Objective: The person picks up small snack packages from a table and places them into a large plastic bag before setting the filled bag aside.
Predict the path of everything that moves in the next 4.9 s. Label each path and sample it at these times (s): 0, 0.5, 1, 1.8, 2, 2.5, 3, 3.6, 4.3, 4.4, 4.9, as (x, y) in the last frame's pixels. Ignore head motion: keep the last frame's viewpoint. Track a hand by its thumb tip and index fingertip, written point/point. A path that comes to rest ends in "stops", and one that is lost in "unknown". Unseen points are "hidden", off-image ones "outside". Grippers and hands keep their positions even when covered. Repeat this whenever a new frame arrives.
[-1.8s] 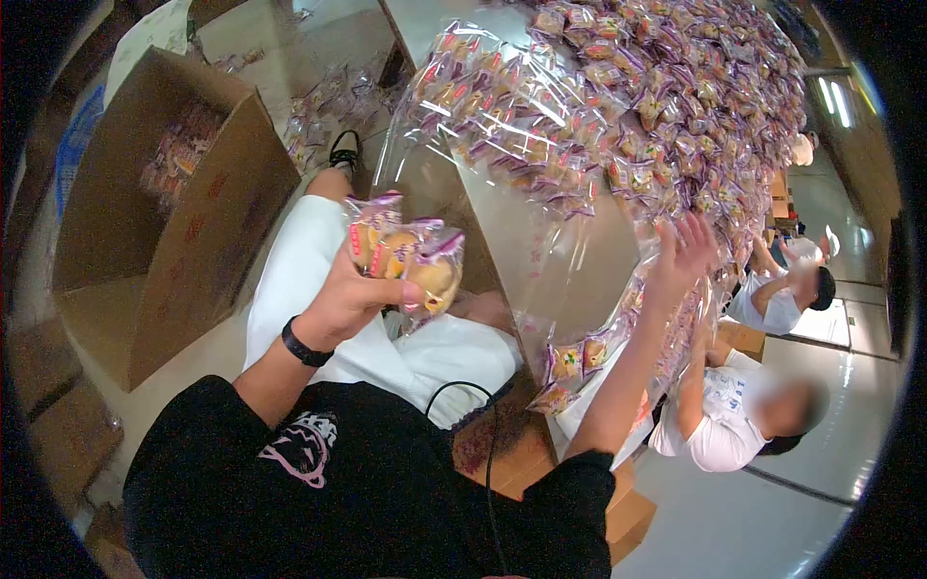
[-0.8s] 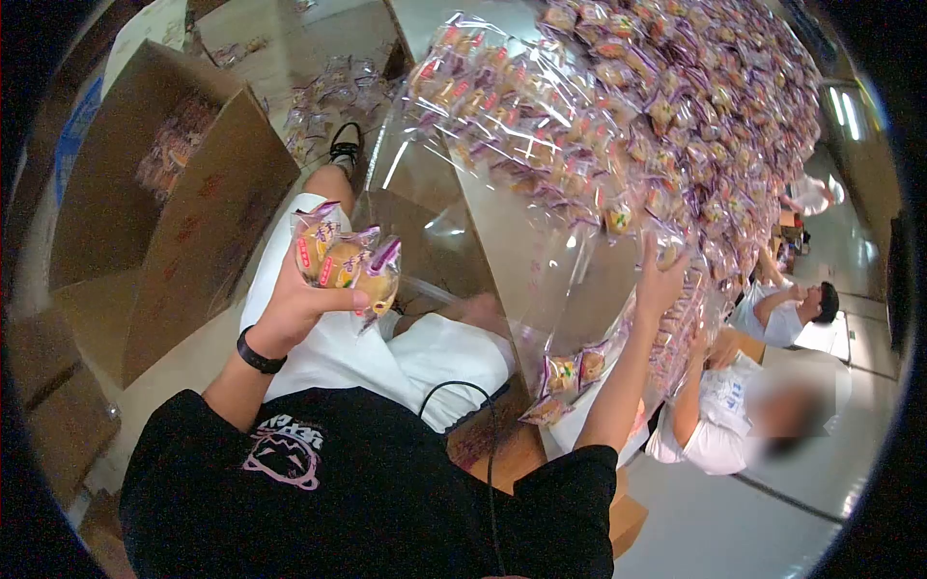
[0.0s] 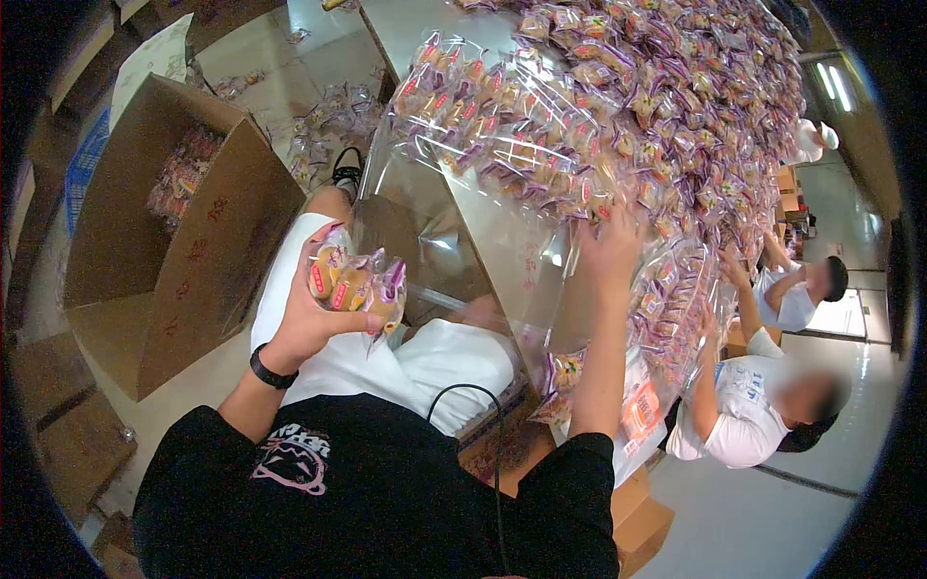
bunch of purple-edged wrapped snack cakes: (356, 282) (361, 289) (406, 290) (430, 250) (430, 242) (424, 263) (432, 231) (507, 221) (491, 205) stops
pair of purple-edged wrapped snack cakes: (608, 211) (604, 209) (638, 248) (512, 270) (516, 259) (503, 283) (520, 241) (596, 266) (553, 224) stops
large clear plastic bag of snacks: (487, 185) (487, 185) (487, 185) (487, 185) (487, 185) (478, 179) (477, 178) (526, 192) (538, 188) stops
left hand: (378, 322)/(341, 228) (382, 334)/(349, 235) (428, 331)/(393, 236) (454, 269)/(409, 213) (457, 254)/(402, 211) (439, 290)/(414, 209) (460, 248)/(404, 191) (547, 237)/(489, 194) (512, 211)/(462, 164) (513, 207)/(470, 171) (515, 216)/(474, 171)
right hand: (588, 221)/(610, 206) (588, 220)/(614, 194) (629, 250)/(653, 238) (501, 273)/(529, 247) (496, 268)/(534, 231) (491, 298)/(524, 244) (498, 237)/(549, 217) (587, 249)/(625, 255) (539, 213)/(573, 223) (533, 210)/(572, 225) (531, 212)/(572, 222)

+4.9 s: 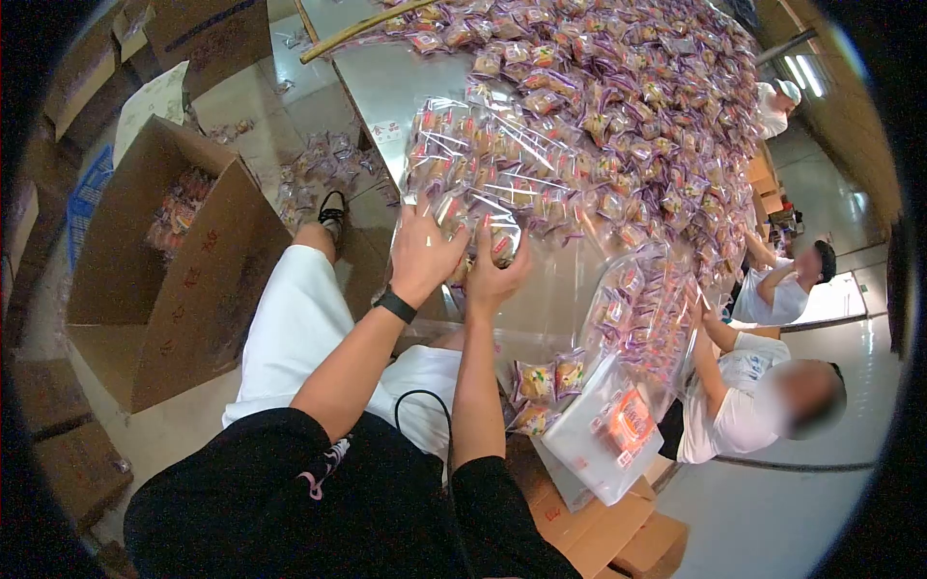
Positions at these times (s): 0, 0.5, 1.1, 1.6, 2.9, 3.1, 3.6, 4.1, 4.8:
bunch of purple-edged wrapped snack cakes: (445, 221) (443, 229) (447, 236) (439, 234) (431, 237) (435, 239) (436, 234) (432, 222) (431, 211)
large clear plastic bag of snacks: (492, 214) (495, 217) (494, 216) (484, 219) (475, 220) (476, 220) (477, 215) (478, 211) (472, 208)
left hand: (465, 232)/(428, 197) (450, 256)/(439, 211) (450, 252)/(440, 223) (437, 253)/(448, 228) (449, 265)/(442, 248) (450, 265)/(443, 247) (435, 279)/(452, 241) (449, 264)/(445, 232) (446, 242)/(435, 215)
right hand: (483, 229)/(525, 235) (484, 228)/(534, 225) (493, 240)/(503, 226) (485, 246)/(502, 222) (483, 280)/(476, 252) (479, 286)/(475, 255) (478, 270)/(480, 250) (483, 259)/(482, 235) (478, 265)/(497, 223)

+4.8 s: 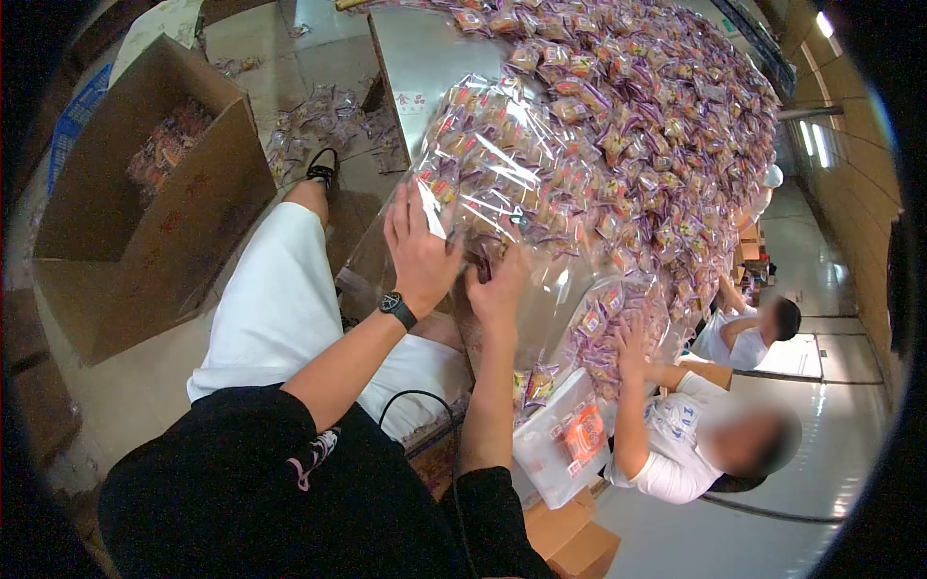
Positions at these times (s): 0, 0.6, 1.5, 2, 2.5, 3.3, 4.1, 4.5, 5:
left hand: (455, 234)/(450, 205) (446, 237)/(465, 213) (440, 233)/(395, 200) (443, 218)/(418, 178) (437, 245)/(416, 187) (441, 210)/(465, 181) (450, 209)/(466, 195) (456, 276)/(466, 238) (419, 225)/(407, 173)
right hand: (479, 263)/(508, 226) (481, 245)/(514, 229) (462, 244)/(499, 223) (467, 244)/(501, 228) (446, 241)/(508, 225) (461, 230)/(499, 222) (463, 232)/(495, 220) (473, 231)/(498, 222) (466, 236)/(518, 230)

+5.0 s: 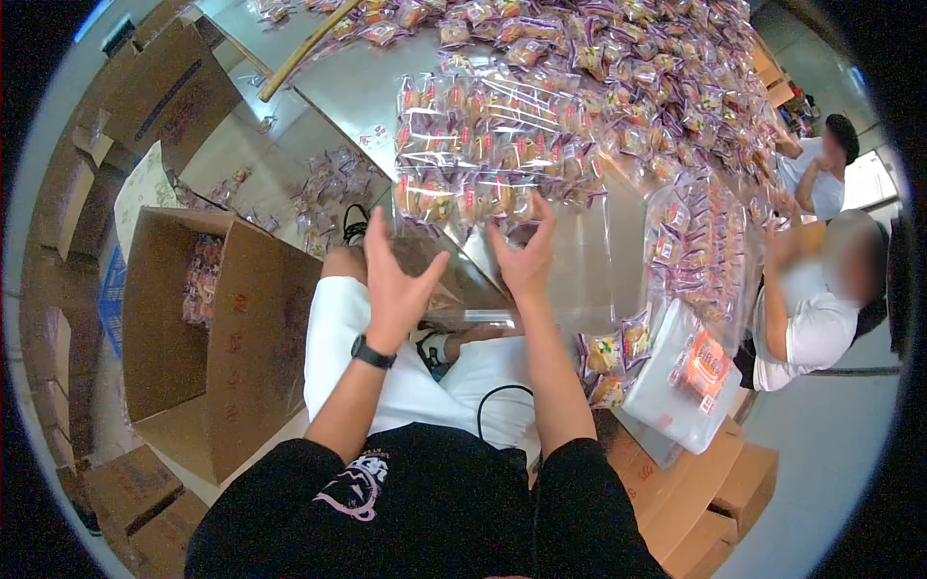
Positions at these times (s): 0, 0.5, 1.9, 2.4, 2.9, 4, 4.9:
bunch of purple-edged wrapped snack cakes: (437, 198) (458, 202) (428, 209) (421, 207) (430, 209) (452, 199) (452, 199)
pair of purple-edged wrapped snack cakes: (510, 200) (528, 203) (482, 200) (463, 206) (472, 197) (528, 198) (530, 196)
large clear plastic bag of snacks: (498, 188) (511, 184) (473, 187) (449, 206) (459, 195) (507, 180) (511, 184)
left hand: (430, 248)/(390, 209) (443, 235)/(427, 209) (401, 258)/(398, 240) (395, 266)/(394, 254) (397, 262)/(396, 250) (393, 257)/(392, 248) (364, 304)/(334, 266)
right hand: (489, 230)/(535, 197) (525, 229)/(546, 197) (454, 225)/(449, 201) (429, 233)/(422, 195) (442, 242)/(441, 199) (531, 221)/(550, 196) (528, 230)/(546, 211)

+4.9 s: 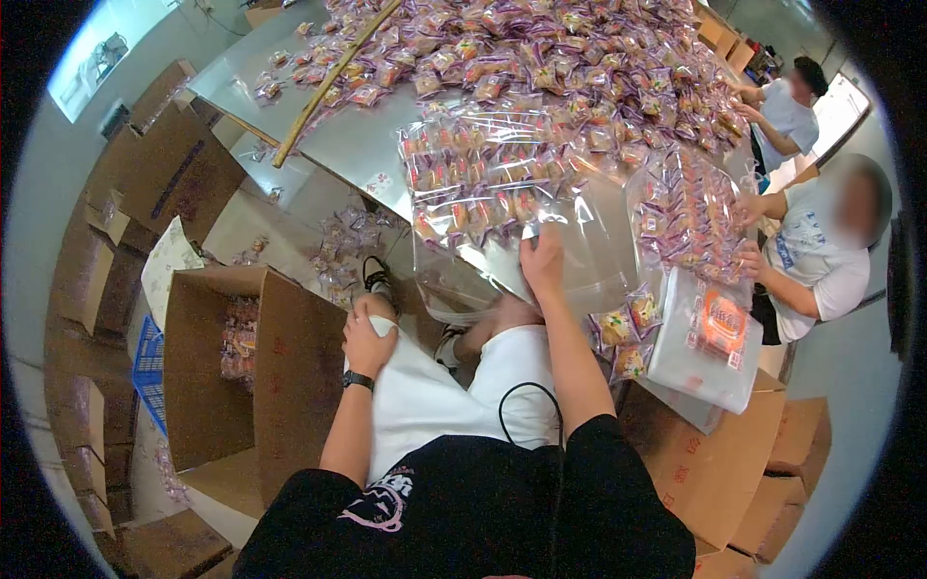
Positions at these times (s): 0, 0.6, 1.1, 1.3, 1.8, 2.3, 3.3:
left hand: (393, 331)/(361, 301) (380, 308)/(350, 289) (363, 321)/(348, 316) (347, 341)/(336, 327) (361, 322)/(349, 316) (369, 311)/(358, 306) (366, 310)/(357, 307)
right hand: (522, 235)/(534, 215) (532, 233)/(551, 210) (537, 230)/(556, 207) (538, 231)/(556, 207) (538, 230)/(558, 209) (548, 233)/(569, 213) (543, 229)/(555, 212)

